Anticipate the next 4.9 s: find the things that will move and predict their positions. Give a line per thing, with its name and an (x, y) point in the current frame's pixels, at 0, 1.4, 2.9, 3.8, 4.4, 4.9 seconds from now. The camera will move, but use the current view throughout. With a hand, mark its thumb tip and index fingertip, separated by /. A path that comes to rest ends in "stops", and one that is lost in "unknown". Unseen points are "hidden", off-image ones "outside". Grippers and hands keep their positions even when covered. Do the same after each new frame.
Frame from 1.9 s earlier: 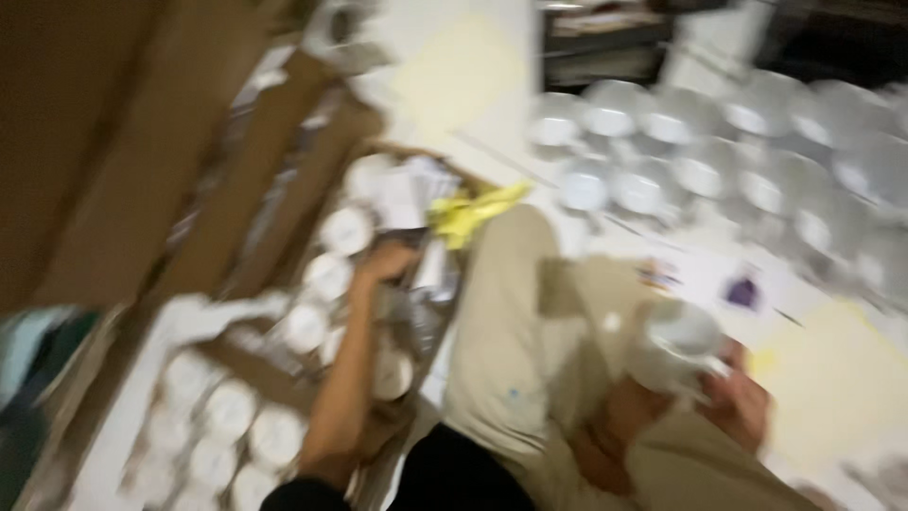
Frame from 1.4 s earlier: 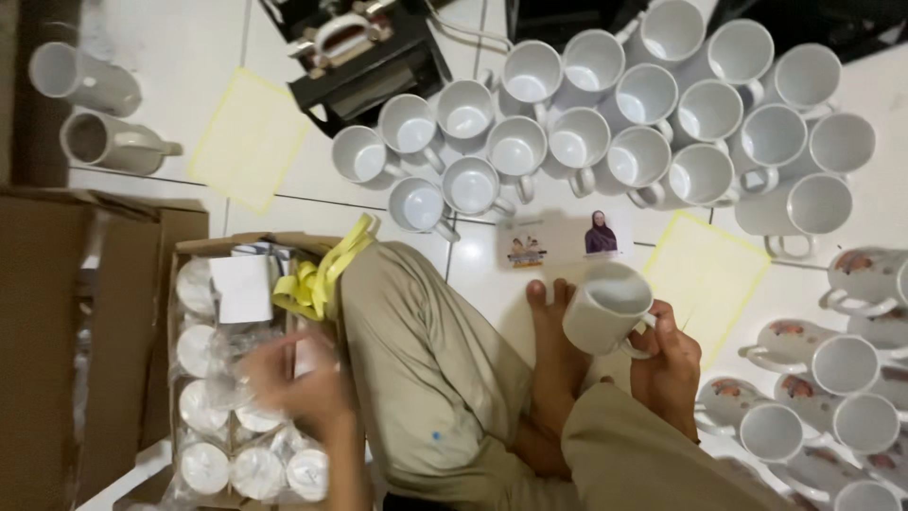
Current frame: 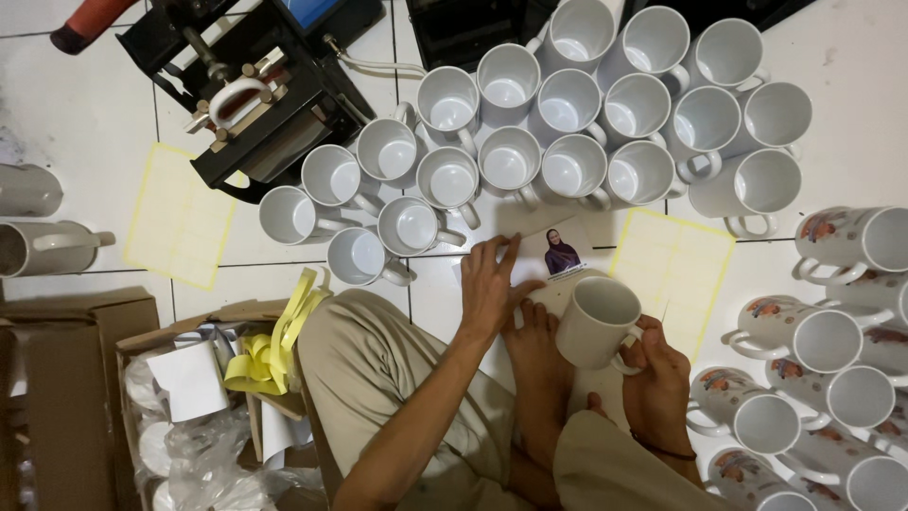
plain white mug: (599, 321) (600, 325) (625, 270) (627, 282) (612, 283) (607, 285)
printed transfer paper: (536, 255) (558, 258) (621, 304) (622, 306) (606, 297) (602, 297)
left hand: (546, 289)/(518, 243) (556, 287)/(532, 247) (604, 305)/(601, 221) (605, 302)/(598, 231) (621, 310)/(601, 253) (621, 299)/(602, 258)
right hand: (656, 338)/(640, 362) (647, 341)/(634, 380) (685, 287)/(656, 317) (687, 287)/(653, 311) (675, 288)/(641, 291) (667, 293)/(636, 295)

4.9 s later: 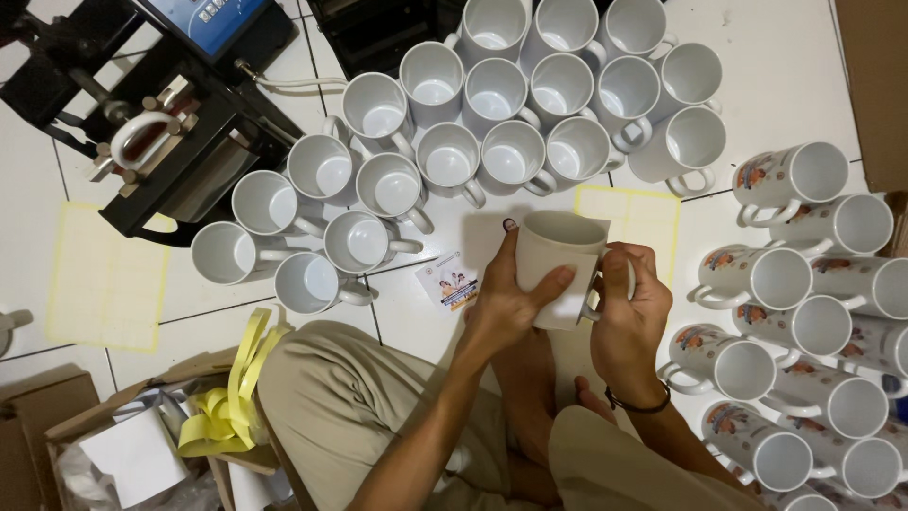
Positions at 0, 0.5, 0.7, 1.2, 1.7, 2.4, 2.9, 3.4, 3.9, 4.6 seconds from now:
plain white mug: (559, 265) (515, 272) (505, 272) (503, 272) (506, 266) (504, 258) (501, 257) (501, 259) (522, 254) (494, 252)
printed transfer paper: (556, 278) (502, 280) (490, 278) (489, 278) (490, 271) (488, 266) (485, 265) (485, 261) (509, 255) (490, 284)
left hand: (574, 276)/(549, 239) (549, 297)/(516, 255) (508, 296)/(498, 251) (503, 297)/(517, 252) (509, 292)/(512, 240) (524, 288)/(504, 236) (524, 289)/(508, 235) (531, 283)/(516, 241) (529, 271)/(526, 251) (531, 309)/(509, 240)
right hand: (618, 262)/(590, 270) (556, 298)/(580, 267) (510, 328)/(522, 265) (504, 329)/(544, 260) (514, 318)/(544, 259) (515, 307)/(544, 244) (511, 306)/(540, 247) (515, 307)/(539, 258) (529, 293)/(553, 240) (506, 312)/(536, 260)

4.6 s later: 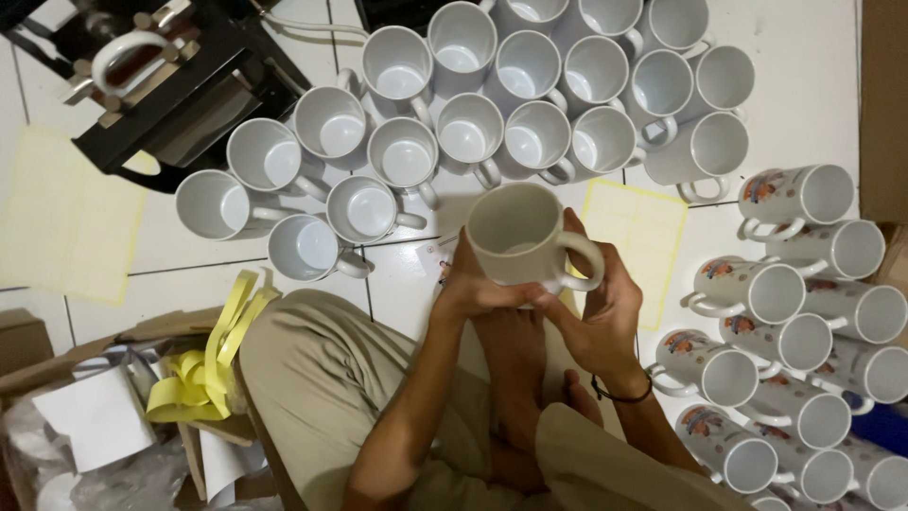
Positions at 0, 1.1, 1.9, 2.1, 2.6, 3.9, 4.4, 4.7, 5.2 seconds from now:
printed transfer paper: (511, 270) (525, 267) (518, 248) (514, 251) (515, 246) (521, 251) (521, 258) (506, 251) (509, 252)
small piece of tape: hidden hidden (594, 284) (599, 275) (560, 262) (563, 259) hidden hidden hidden
left hand: (551, 300)/(533, 226) (550, 285)/(529, 229) (548, 275)/(520, 224) (553, 275)/(523, 224) (559, 275)/(527, 229) (568, 290)/(539, 230) (560, 298)/(528, 235) (549, 285)/(513, 225) (550, 287)/(512, 223)
right hand: (527, 301)/(565, 251) (589, 289)/(594, 263) (594, 309)/(599, 303) (604, 294)/(611, 289) (559, 277)/(593, 254) (563, 261)/(593, 234) (568, 260)/(591, 244) (610, 279)/(615, 262) (590, 287)/(601, 269)

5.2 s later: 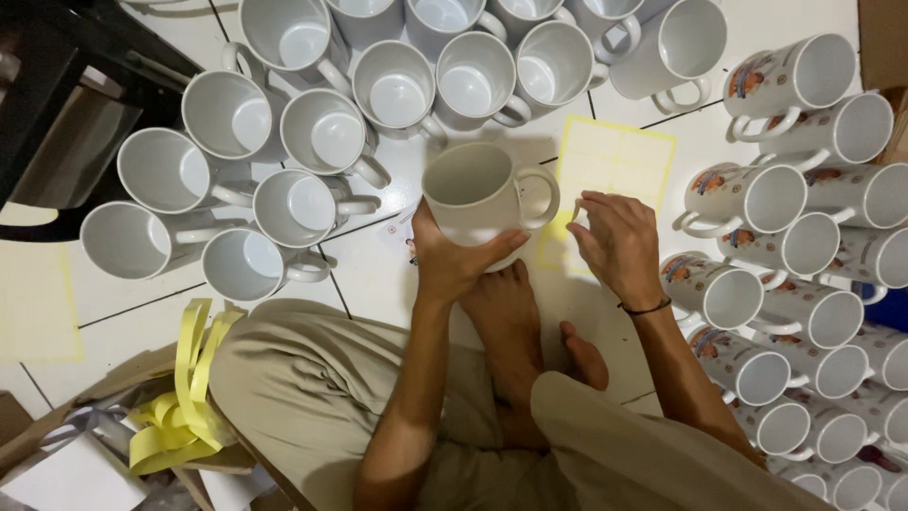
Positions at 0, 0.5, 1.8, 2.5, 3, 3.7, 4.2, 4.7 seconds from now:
plain white mug: (474, 194) (473, 194) (454, 244) (430, 386) (438, 394) (461, 396) (489, 394) (448, 255)
printed transfer paper: (471, 220) (471, 218) hidden (473, 335) (477, 340) (511, 355) (559, 348) hidden
small piece of tape: (577, 213) (578, 210) (590, 237) (527, 353) (527, 325) hidden hidden hidden
left hand: (524, 249)/(468, 186) (521, 245)/(467, 180) (493, 316)/(508, 273) (389, 340)/(464, 309) (448, 326)/(485, 307) (466, 340)/(509, 323) (503, 333)/(540, 312) (510, 342)/(461, 194)
right hand: (571, 233)/(581, 211) (582, 231)/(580, 229) (616, 239)/(613, 242) (532, 339)/(526, 345) (529, 343)/(530, 296) (545, 400)/(553, 339) (579, 369)/(568, 328) (545, 245)/(554, 245)

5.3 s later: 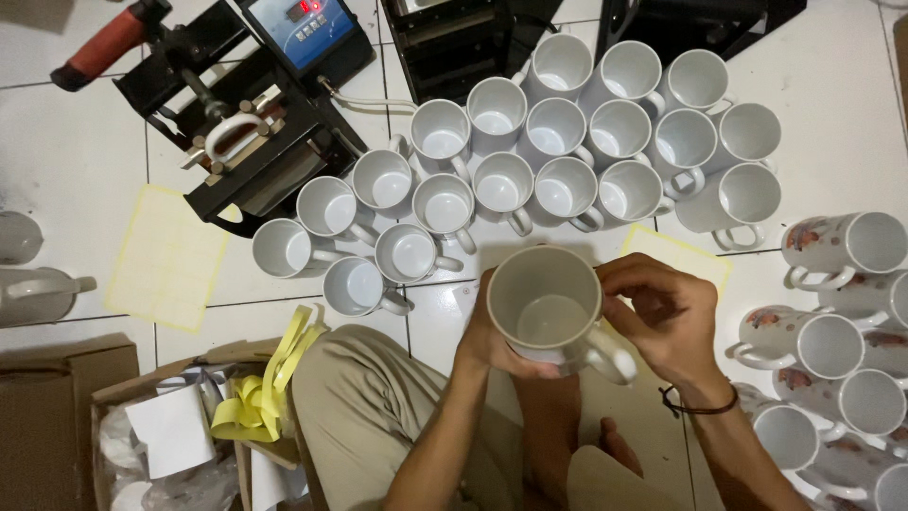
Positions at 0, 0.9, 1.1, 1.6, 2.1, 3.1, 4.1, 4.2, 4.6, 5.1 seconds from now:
plain white mug: (546, 308) (589, 317) (586, 321) (601, 337) (652, 305) (791, 76) hidden hidden hidden (767, 75)
printed transfer paper: hidden (548, 305) (546, 308) (560, 325) (607, 293) (748, 89) hidden hidden hidden hidden
left hand: (565, 382)/(559, 290) (573, 354)/(595, 274) (576, 362)/(595, 279) (594, 379)/(612, 298) (652, 342)/(644, 257) (766, 114)/(776, 67) (376, 404)/(362, 384) (283, 496)/(256, 476) outside (307, 383)/(260, 345)
right hand: (593, 305)/(597, 305) (639, 320)/(654, 326) (615, 319)/(654, 329) (632, 317)/(653, 326) (672, 291)/(683, 289) (817, 80)/(828, 102) (621, 107)/(610, 60) unknown

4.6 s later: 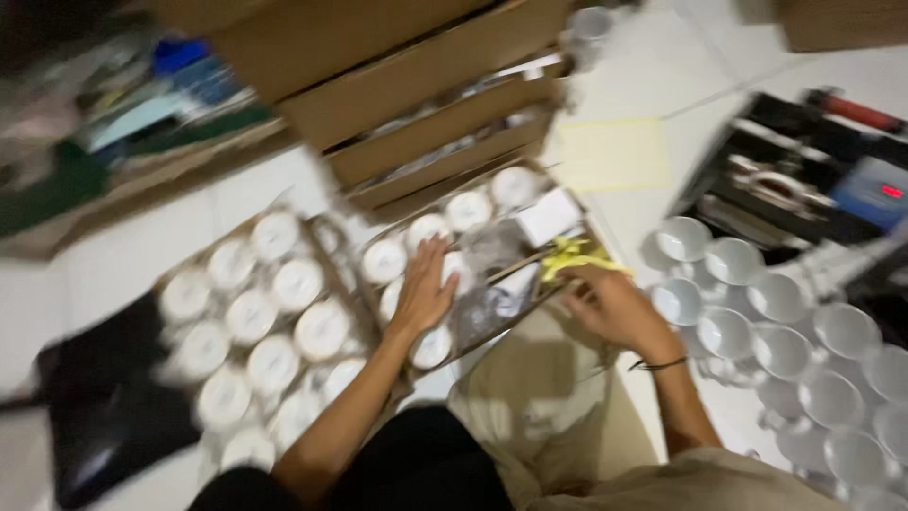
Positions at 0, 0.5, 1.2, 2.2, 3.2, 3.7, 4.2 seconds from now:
mug press lever with red grip: (860, 114) (860, 114) (900, 102) (831, 122) (831, 117) (892, 45) outside
left hand: (458, 283)/(450, 248) (652, 293)/(679, 255) (720, 249)/(747, 203) (714, 234)/(739, 208) (723, 244)/(740, 207) (717, 244)/(744, 201) (720, 237)/(744, 198)
right hand: (572, 304)/(568, 280) (864, 374)/(863, 347) (823, 153)/(899, 112) (789, 135)/(813, 127) (811, 129)/(812, 131) (861, 67)/(881, 64) (862, 49)/(854, 62)

